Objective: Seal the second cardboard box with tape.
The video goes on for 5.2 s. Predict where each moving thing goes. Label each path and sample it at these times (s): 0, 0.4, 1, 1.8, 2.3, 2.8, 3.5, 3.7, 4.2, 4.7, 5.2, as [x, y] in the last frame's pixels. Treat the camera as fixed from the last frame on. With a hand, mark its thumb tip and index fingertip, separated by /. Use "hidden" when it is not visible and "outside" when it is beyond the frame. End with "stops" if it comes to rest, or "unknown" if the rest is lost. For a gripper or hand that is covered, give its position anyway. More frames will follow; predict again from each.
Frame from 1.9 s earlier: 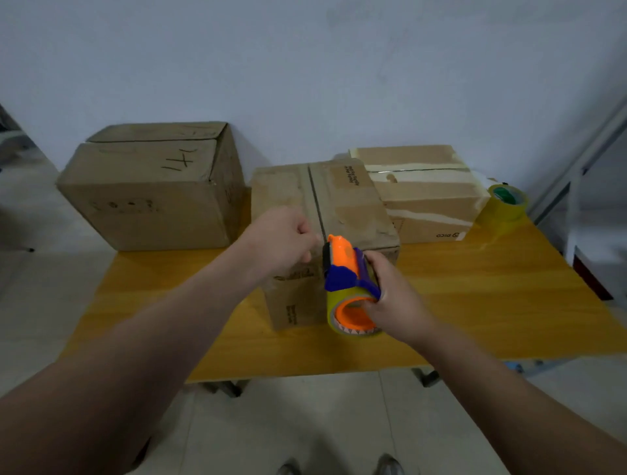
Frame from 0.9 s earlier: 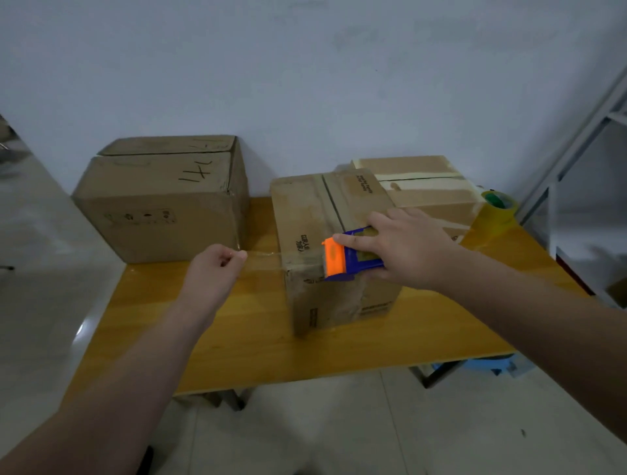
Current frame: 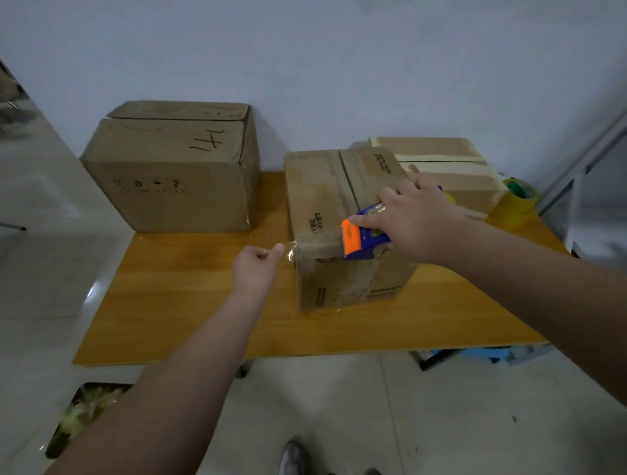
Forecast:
orange and blue tape dispenser: [369, 233] [374, 240] [379, 236] [378, 228] [367, 227] [404, 226] [481, 214] [477, 216] [507, 205] [565, 205] [564, 214]
left hand: [279, 241]/[268, 248] [298, 270]/[292, 288] [286, 253]/[294, 251] [310, 265]/[317, 224] [314, 255]/[315, 232] [307, 251]/[322, 219] [312, 271]/[316, 236] [365, 271]/[356, 227] [400, 239]/[397, 207] [388, 234]/[387, 204] [436, 244]/[439, 192]
right hand: [373, 231]/[341, 203] [370, 239]/[345, 207] [370, 241]/[347, 204] [367, 238]/[341, 204] [365, 241]/[343, 204] [381, 246]/[353, 200] [431, 233]/[404, 202] [429, 229]/[407, 202] [438, 235]/[407, 197] [492, 227]/[466, 190] [481, 233]/[459, 197]

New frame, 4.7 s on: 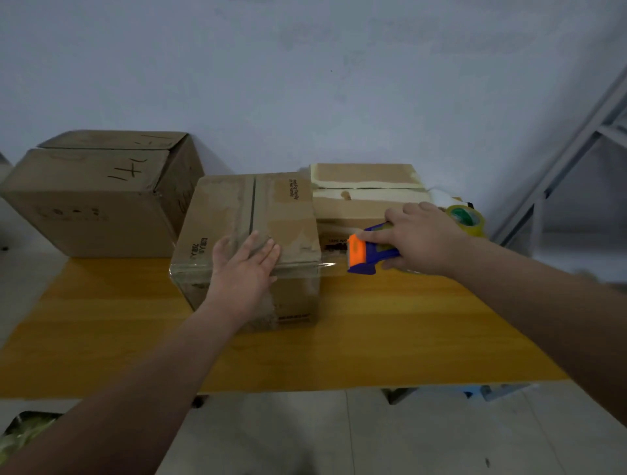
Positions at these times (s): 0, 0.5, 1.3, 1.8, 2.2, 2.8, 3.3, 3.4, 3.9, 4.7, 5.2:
orange and blue tape dispenser: [374, 250] [369, 258] [395, 264] [360, 277] [382, 292] [368, 320] [361, 328] stops
left hand: [274, 268]/[277, 236] [321, 279]/[319, 225] [329, 266]/[331, 233] [329, 266]/[330, 235] [328, 264]/[327, 233] [328, 270]/[312, 246] [331, 271]/[313, 246] [325, 274]/[313, 244] [284, 292]/[279, 251] [293, 281]/[296, 245] [271, 287]/[274, 248]
right hand: [374, 263]/[351, 223] [368, 268]/[346, 230] [394, 276]/[370, 239] [364, 279]/[348, 261] [385, 303]/[373, 282] [359, 311]/[379, 320] [340, 257]/[336, 261] [339, 264]/[349, 259] [319, 271]/[331, 267] [306, 330]/[310, 292] [303, 278]/[287, 240]

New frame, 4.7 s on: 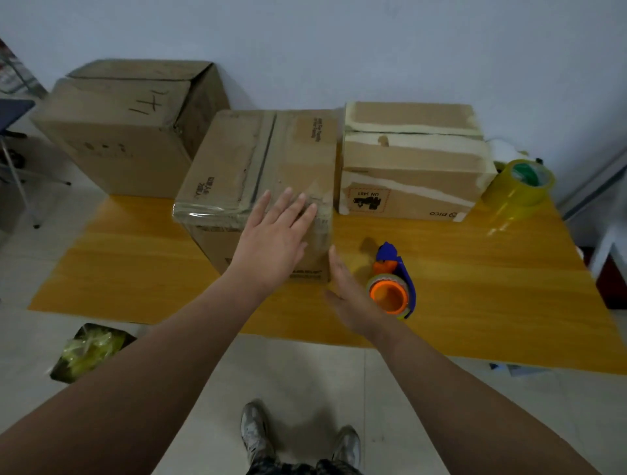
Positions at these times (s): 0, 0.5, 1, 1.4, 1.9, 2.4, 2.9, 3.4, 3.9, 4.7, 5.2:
left hand: [308, 234]/[315, 194] [286, 238]/[291, 196] [285, 234]/[289, 197] [250, 243]/[253, 201] [180, 238]/[182, 203] [187, 190]/[208, 180] [200, 234]/[212, 192] [265, 189]/[283, 163] [279, 221]/[282, 171] [314, 207]/[320, 168] [225, 213]/[223, 168]
right hand: [321, 286]/[329, 247] [321, 231]/[306, 188] [312, 218]/[307, 202] [303, 225]/[313, 202] [310, 209]/[318, 204] [206, 185]/[219, 162] [210, 225]/[228, 176] [281, 188]/[286, 177] [291, 219]/[300, 188] [323, 185]/[332, 182] [325, 183]/[331, 177]

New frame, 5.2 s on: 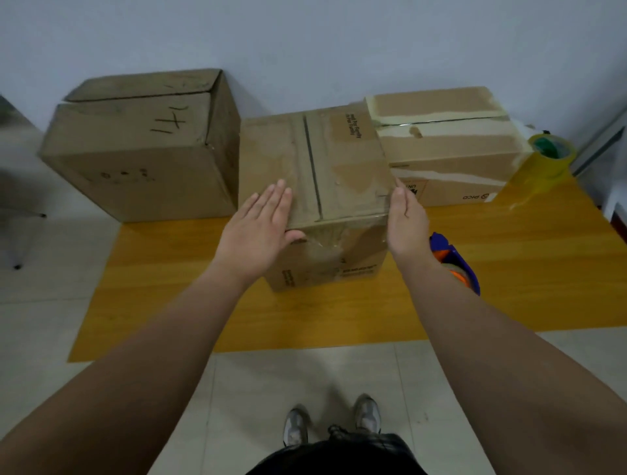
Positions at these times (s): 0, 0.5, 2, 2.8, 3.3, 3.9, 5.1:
orange and blue tape dispenser: [455, 266] [455, 266] [455, 266] [441, 280] [434, 257] [390, 231] [312, 215]
brown cardboard box with black printed text: [316, 198] [320, 205] [298, 209] [319, 195] stops
left hand: [304, 230]/[286, 182] [284, 252]/[291, 209] [311, 249]/[324, 221] [378, 268]/[370, 244] [368, 232]/[383, 265] [348, 188]/[349, 220] [218, 220]/[208, 250]
right hand: [399, 185]/[393, 176] [367, 203]/[417, 215] [375, 191]/[372, 184] [445, 288]/[456, 269] [430, 264]/[433, 213] [394, 234]/[401, 173] [324, 217]/[295, 170]

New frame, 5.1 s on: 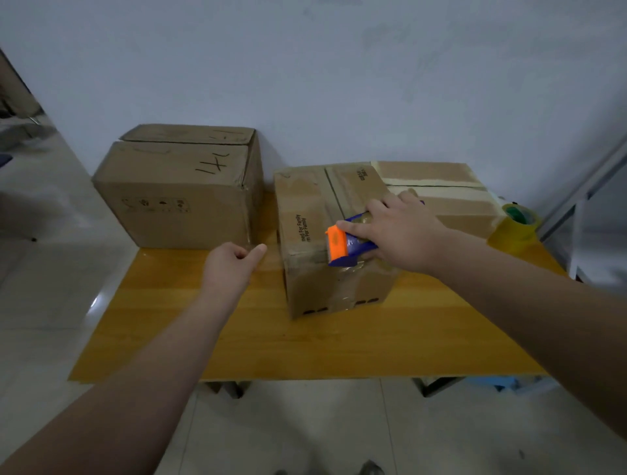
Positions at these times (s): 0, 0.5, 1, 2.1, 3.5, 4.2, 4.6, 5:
orange and blue tape dispenser: [353, 241] [345, 235] [341, 238] [346, 238] [351, 234] [442, 219] [436, 222] [424, 224]
left hand: [263, 243]/[250, 269] [259, 248]/[251, 267] [285, 262]/[281, 280] [283, 271]/[283, 270] [309, 266]/[310, 230] [305, 254]/[304, 220] [303, 255]/[303, 220] [290, 253]/[292, 219]
right hand: [353, 247]/[332, 209] [346, 241]/[323, 208] [345, 245]/[325, 213] [346, 247]/[326, 214] [347, 253]/[324, 212] [428, 233]/[403, 204] [421, 233]/[395, 207] [411, 236]/[387, 214]

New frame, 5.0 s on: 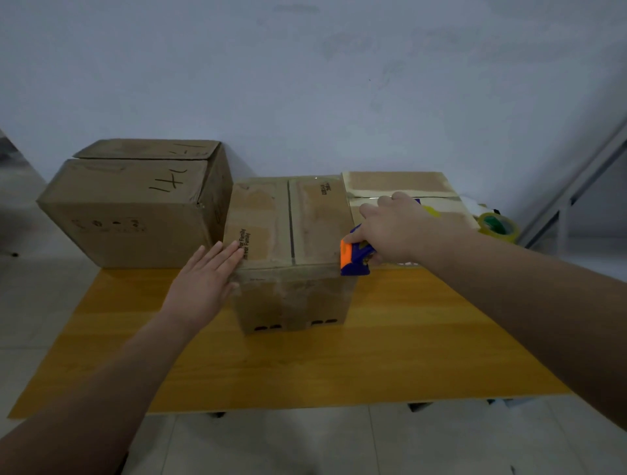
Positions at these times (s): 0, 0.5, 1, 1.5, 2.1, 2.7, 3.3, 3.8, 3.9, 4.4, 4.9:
orange and blue tape dispenser: [361, 253] [390, 244] [489, 249] [445, 264] [498, 270] [422, 317] [448, 312] stops
left hand: [237, 278]/[240, 241] [327, 268]/[337, 236] [330, 267]/[333, 238] [374, 279]/[370, 227] [371, 261]/[362, 230] [381, 261]/[357, 232] [385, 267]/[358, 233] [343, 279]/[337, 235] [341, 280]/[335, 236] stops
right hand: [362, 259]/[339, 235] [367, 261]/[346, 233] [440, 262]/[414, 230] [408, 268]/[387, 252] [436, 289]/[428, 279] [395, 308]/[411, 324] [385, 258]/[387, 262] [362, 277]/[375, 269] [360, 276]/[371, 269] [369, 272]/[357, 259] [372, 279]/[368, 255]

